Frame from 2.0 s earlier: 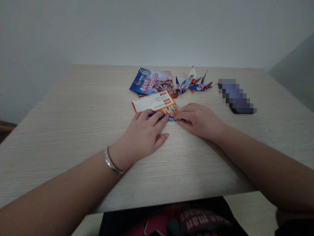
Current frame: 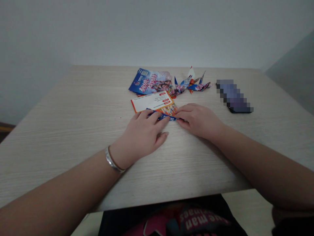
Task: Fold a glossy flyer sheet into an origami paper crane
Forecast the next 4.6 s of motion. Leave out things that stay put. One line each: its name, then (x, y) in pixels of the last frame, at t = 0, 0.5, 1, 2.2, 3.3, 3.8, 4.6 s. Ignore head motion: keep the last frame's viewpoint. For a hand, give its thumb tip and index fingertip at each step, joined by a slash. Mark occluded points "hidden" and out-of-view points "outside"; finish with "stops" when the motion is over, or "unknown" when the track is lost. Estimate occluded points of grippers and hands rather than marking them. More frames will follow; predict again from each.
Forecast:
right hand: (177, 119)/(174, 118) (178, 118)/(175, 118) (179, 118)/(177, 119) (186, 118)/(179, 120) (183, 121)/(179, 121) stops

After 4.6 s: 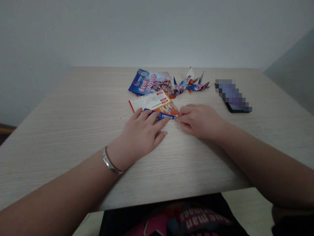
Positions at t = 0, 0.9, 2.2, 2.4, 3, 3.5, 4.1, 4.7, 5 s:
glossy flyer sheet: (155, 106) (157, 106) (159, 106) (160, 104) (157, 105) (158, 105) (158, 104) (149, 101) (161, 103)
right hand: (181, 122)/(178, 123) (184, 121)/(181, 124) (193, 117)/(193, 119) (182, 116)/(179, 113) (175, 118)/(174, 118) (183, 115)/(181, 116) (182, 112)/(181, 114) (172, 116)/(171, 121) (179, 115)/(178, 120)

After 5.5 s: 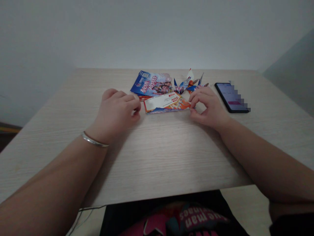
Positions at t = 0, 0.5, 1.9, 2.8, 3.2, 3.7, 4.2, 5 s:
glossy flyer sheet: (165, 104) (160, 108) (163, 113) (165, 113) (168, 112) (170, 111) (166, 111) (173, 112)
left hand: (137, 110)/(137, 113) (153, 120)/(154, 116) (160, 136)/(159, 113) (159, 129)/(162, 116) (159, 138)/(162, 115) (153, 124)/(158, 122) (154, 125)/(152, 121) (158, 125)/(163, 118)
right hand: (191, 109)/(193, 111) (178, 122)/(175, 121) (174, 128)/(170, 123) (174, 128)/(172, 123) (180, 124)/(173, 122) (181, 128)/(171, 123) (178, 125)/(174, 123) (181, 112)/(183, 114)

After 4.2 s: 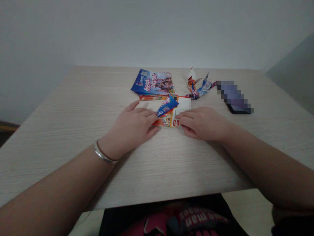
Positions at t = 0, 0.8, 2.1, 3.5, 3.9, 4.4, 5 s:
glossy flyer sheet: (171, 111) (179, 113) (182, 114) (178, 115) stops
left hand: (159, 127)/(156, 122) (162, 127)/(168, 118) (165, 140)/(171, 122) (167, 140)/(171, 121) (168, 139)/(170, 121) (166, 141)/(169, 121) (164, 141)/(168, 121)
right hand: (184, 126)/(179, 124) (186, 113)/(188, 115) (188, 112)/(191, 114) (180, 117)/(183, 119) stops

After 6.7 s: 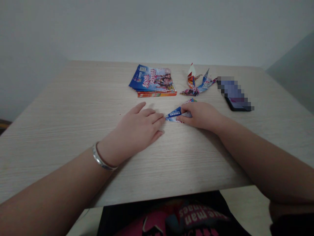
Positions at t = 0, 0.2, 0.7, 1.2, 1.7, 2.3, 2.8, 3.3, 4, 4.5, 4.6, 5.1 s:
glossy flyer sheet: (179, 113) (179, 114) (178, 113) (178, 113) (178, 113) (173, 109) (176, 107) (176, 107) (176, 106) (181, 108) stops
left hand: (164, 131)/(166, 120) (166, 135)/(172, 121) (166, 135)/(167, 121) (163, 130)/(162, 124) (157, 129)/(155, 126) (167, 141)/(166, 122) (168, 142)/(169, 118) (168, 143)/(173, 120) (167, 145)/(172, 121) (166, 137)/(175, 121) (166, 137)/(175, 121) (170, 137)/(172, 122)
right hand: (178, 117)/(183, 116) (178, 117)/(182, 116) (179, 115)/(183, 117) (179, 116)/(183, 117) (179, 116)/(183, 117) (175, 112)/(178, 110) (183, 107)/(180, 102) (184, 107)/(182, 108) (183, 121)/(175, 124) (199, 116)/(193, 119) (200, 116)/(193, 118) (196, 107)/(194, 108)

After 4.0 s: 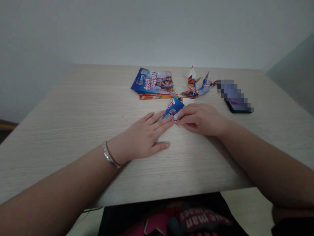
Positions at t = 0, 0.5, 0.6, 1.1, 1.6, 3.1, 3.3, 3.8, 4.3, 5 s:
glossy flyer sheet: (177, 109) (181, 111) (181, 111) (182, 111) (174, 112) (172, 112) (170, 112) (176, 111) (182, 109) (172, 116)
left hand: (168, 146)/(173, 123) (168, 139)/(175, 123) (167, 138)/(176, 123) (171, 138)/(173, 124) (164, 125)/(163, 123) (164, 119)/(164, 121) (165, 121)/(162, 123) (155, 120)/(154, 122) (148, 118)/(148, 119) (153, 123)/(152, 125)
right hand: (183, 123)/(176, 126) (199, 118)/(193, 121) (200, 118)/(194, 120) (196, 110)/(194, 111) (177, 124)/(172, 120) (174, 118)/(171, 118) (173, 120)/(170, 122) (185, 112)/(183, 115) (193, 106)/(194, 107) (182, 119)/(181, 120)

